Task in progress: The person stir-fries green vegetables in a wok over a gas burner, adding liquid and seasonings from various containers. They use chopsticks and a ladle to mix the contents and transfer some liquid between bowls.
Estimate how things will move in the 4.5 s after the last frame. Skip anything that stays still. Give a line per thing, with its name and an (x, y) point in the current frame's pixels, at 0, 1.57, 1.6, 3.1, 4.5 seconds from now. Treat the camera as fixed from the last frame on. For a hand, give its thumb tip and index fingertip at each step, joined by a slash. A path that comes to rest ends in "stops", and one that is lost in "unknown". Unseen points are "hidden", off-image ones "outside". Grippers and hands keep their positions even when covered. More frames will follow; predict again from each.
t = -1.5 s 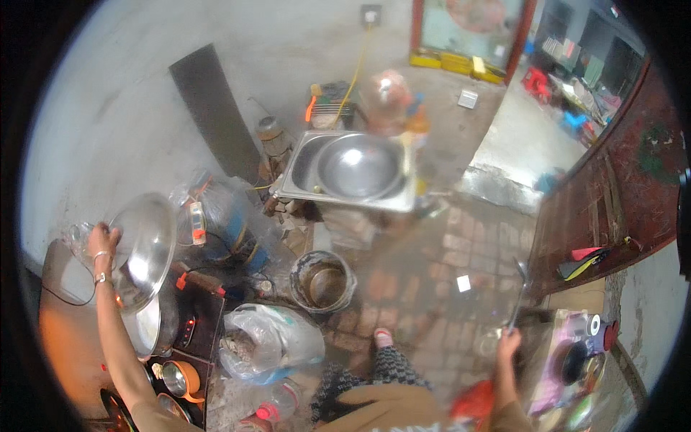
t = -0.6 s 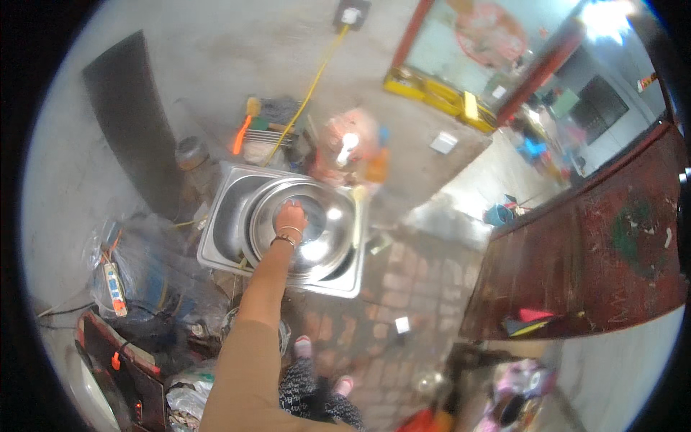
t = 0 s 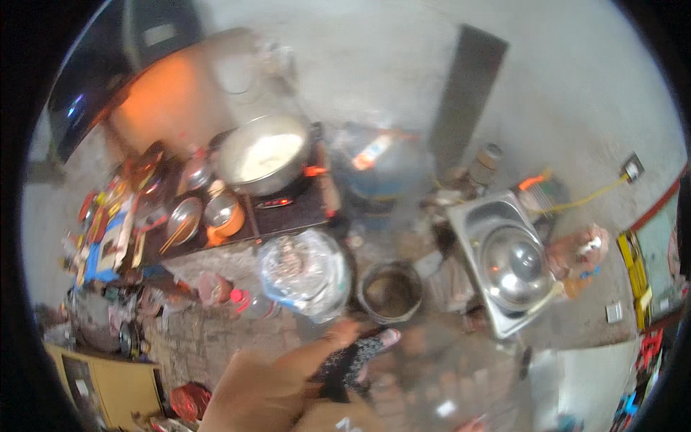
metal ladle: hidden (258, 167) (259, 166) (222, 154) (179, 149)
left hand: (360, 333)/(361, 326) (204, 345)/(201, 347) (203, 342)/(201, 345) (188, 302)/(191, 304) (196, 301)/(199, 304)
right hand: (477, 415)/(476, 417) (265, 175)/(268, 179) (266, 174)/(267, 178) (226, 159)/(223, 164) (178, 143)/(181, 150)

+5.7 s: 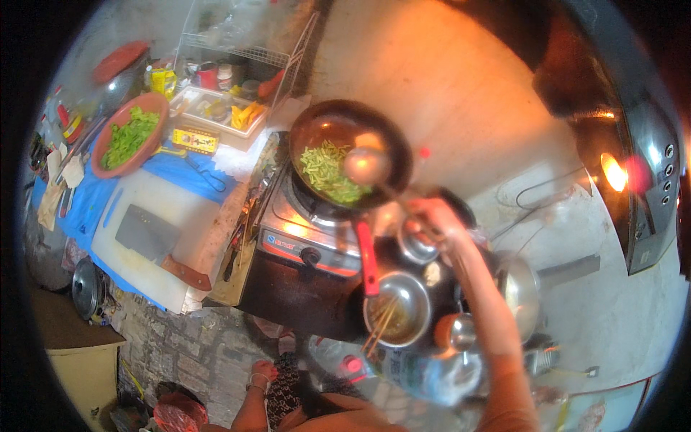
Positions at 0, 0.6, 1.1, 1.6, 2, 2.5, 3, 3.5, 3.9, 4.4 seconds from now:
metal ladle: (387, 189) (383, 189) (480, 231) (537, 323) (531, 324) (539, 320) (460, 212) (347, 162) (314, 136) (325, 131)
pair of wooden chopsticks: (380, 325) (380, 325) (380, 325) (380, 325) (380, 325) (380, 325) (380, 325) (380, 325) (380, 325) (447, 249)
left hand: (271, 363)/(271, 363) (265, 358)/(265, 358) (264, 359)/(265, 360) (268, 370)/(267, 375) (252, 370)/(251, 371) (294, 354)/(295, 359) (328, 320)/(333, 325) (325, 210)/(328, 218) (290, 164)/(287, 170) (309, 155)/(304, 155)
right hand: (417, 207)/(414, 215) (412, 208)/(409, 217) (514, 270)/(500, 261) (535, 340)/(530, 344) (520, 348)/(524, 343) (529, 351)/(532, 339) (463, 269)/(461, 250) (337, 223)/(334, 204) (376, 355)/(394, 326) (464, 269)/(459, 266)

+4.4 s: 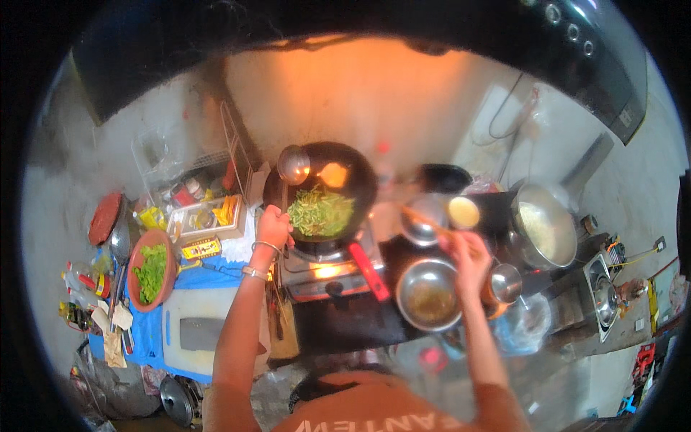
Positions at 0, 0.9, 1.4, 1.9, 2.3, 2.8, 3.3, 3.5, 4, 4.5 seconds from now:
metal ladle: (286, 189) (318, 189) (425, 212) (495, 283) (493, 291) (500, 289) (504, 284) (502, 278) (486, 266) (344, 213)
pair of wooden chopsticks: (434, 227) (358, 173) (488, 223) (524, 295) (524, 303) (530, 306) (526, 309) (527, 310) (526, 301) (402, 216)
fried egg: (334, 174) (328, 169) (435, 186) (503, 268) (507, 283) (510, 288) (510, 286) (503, 288) stops
left hand: (286, 214)/(282, 216) (308, 201)/(309, 207) (388, 233)/(388, 238) (470, 288)/(467, 293) (475, 292)/(472, 297) (489, 292)/(485, 298) (495, 284)/(490, 291) (494, 277)/(489, 284) (464, 266)/(460, 274) (322, 249)/(322, 253)
right hand: (457, 237)/(453, 236) (369, 170)/(367, 170) (511, 233)/(502, 230) (535, 301)/(529, 299) (532, 309)/(528, 307) (539, 317)/(536, 314) (532, 318)/(529, 316) (534, 318)/(531, 316) (542, 307)/(535, 304) (431, 220)/(424, 219)

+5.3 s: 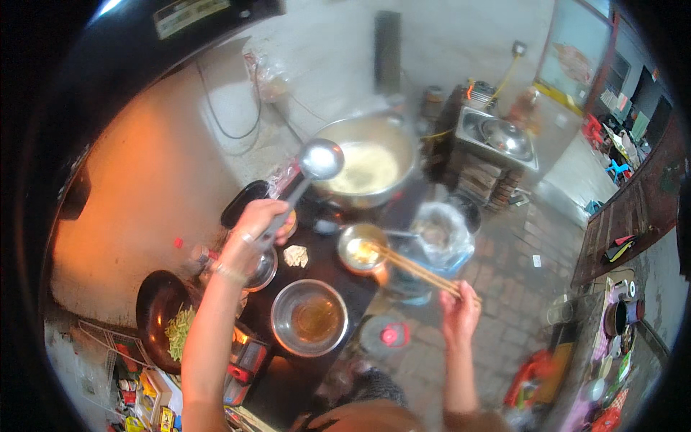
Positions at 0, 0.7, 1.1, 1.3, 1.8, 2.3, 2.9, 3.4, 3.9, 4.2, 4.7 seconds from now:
metal ladle: (301, 188) (338, 182) (328, 180) (320, 181) (309, 219) (322, 265) (330, 247) (324, 237) (323, 189) (339, 184) (344, 183)
pair of wooden chopsticks: (421, 272) (449, 282) (447, 274) (437, 267) (427, 265) (424, 275) (421, 275) (404, 263) (386, 254) (376, 246) (374, 246)
fried egg: (366, 254) (366, 254) (366, 254) (366, 254) (366, 254) (366, 254) (366, 254) (366, 254) (364, 254) (352, 248) (356, 250)
left hand: (283, 208)/(286, 216) (339, 181)/(338, 182) (324, 178)/(324, 181) (309, 182)/(310, 186) (275, 231)/(281, 240) (303, 278)/(305, 285) (315, 288)/(308, 286) (305, 294)/(301, 288) (319, 196)/(322, 201) (331, 179)/(341, 183) (317, 192)/(334, 197)
right hand: (466, 284)/(457, 283) (490, 299)/(482, 298) (487, 292)/(480, 290) (479, 283)/(472, 282) (468, 277)/(459, 277) (462, 284)/(455, 282) (454, 282)/(447, 281) (419, 266)/(417, 266) (388, 257)/(389, 253) (379, 247)/(380, 245) (378, 248)/(378, 246)

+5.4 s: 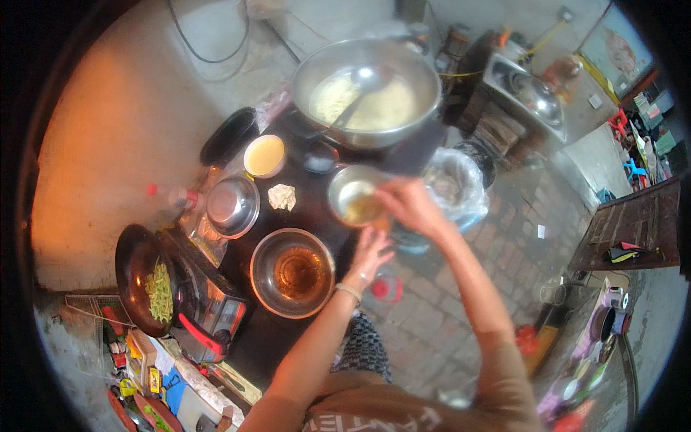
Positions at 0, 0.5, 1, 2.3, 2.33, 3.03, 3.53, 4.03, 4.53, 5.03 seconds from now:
pair of wooden chopsticks: (378, 200) (368, 201) (379, 187) (411, 204) (411, 205) (507, 229) (413, 233) (369, 249) (402, 222) (394, 215)
fried egg: (362, 207) (349, 206) (359, 201) (363, 216) (362, 217) (374, 210) (369, 212) (350, 218) (366, 229) (362, 240)
orange steel-lined cup with handle: (358, 197) (354, 204) (351, 210) (354, 212) (353, 212) (365, 212) (362, 211) (362, 215) (372, 224) (370, 240)
left hand: (382, 232)/(379, 226) (365, 232)/(365, 232) (351, 229)/(351, 233) (350, 244)/(350, 244) (349, 244)/(350, 245) (356, 253)/(357, 250) (356, 255)/(359, 251) (359, 260)/(360, 257) (355, 262)/(358, 264) (351, 272)/(355, 275)
right hand: (383, 195)/(386, 192) (372, 196)/(374, 194) (383, 173)/(386, 174) (379, 187)/(383, 182) (375, 187)/(379, 182) (530, 215)/(518, 218) (417, 257)/(424, 244) (372, 266)/(377, 258) (414, 226)/(419, 224) (397, 196)/(399, 202)

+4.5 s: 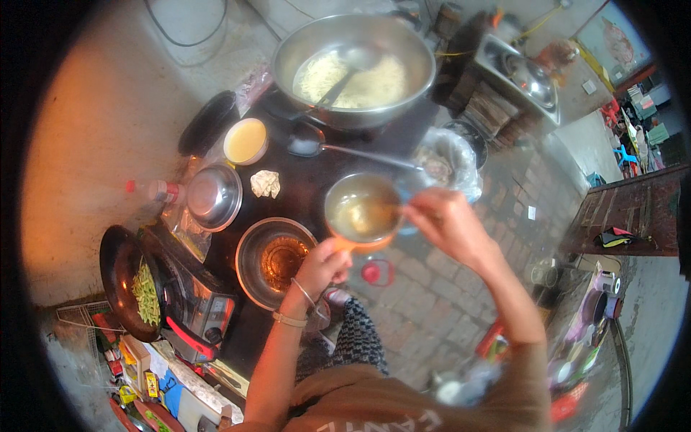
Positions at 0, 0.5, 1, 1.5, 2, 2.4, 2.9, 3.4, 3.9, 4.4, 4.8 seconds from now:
pair of wooden chopsticks: (397, 210) (387, 201) (379, 223) (404, 208) (398, 170) (397, 190) (401, 186) (375, 186) hidden hidden hidden
fried egg: (356, 216) (352, 227) (347, 231) (351, 216) (357, 193) (352, 193) (350, 180) (350, 180) (350, 180) hidden hidden
orange steel-lined cup with handle: (364, 212) (362, 229) (356, 229) (353, 200) (352, 197) (346, 192) (350, 182) stops
left hand: (345, 252)/(349, 253) (341, 262)/(346, 265) (337, 260)/(341, 262) (344, 246)/(346, 241) (347, 236)/(348, 233) (345, 228)/(347, 228) (368, 224)/(363, 214) (336, 314)/(340, 304) (291, 371)/(291, 353) (200, 419)/(197, 412) (135, 386)/(134, 382)
right hand: (411, 214)/(415, 211) (390, 180)/(392, 187) (386, 199)/(392, 210) (418, 194)/(417, 198) (421, 153)/(417, 160) (425, 173)/(419, 179) (418, 192)/(417, 188) (385, 188)/(388, 184) (374, 202)/(369, 195) (421, 199)/(427, 179) (365, 294)/(366, 286)

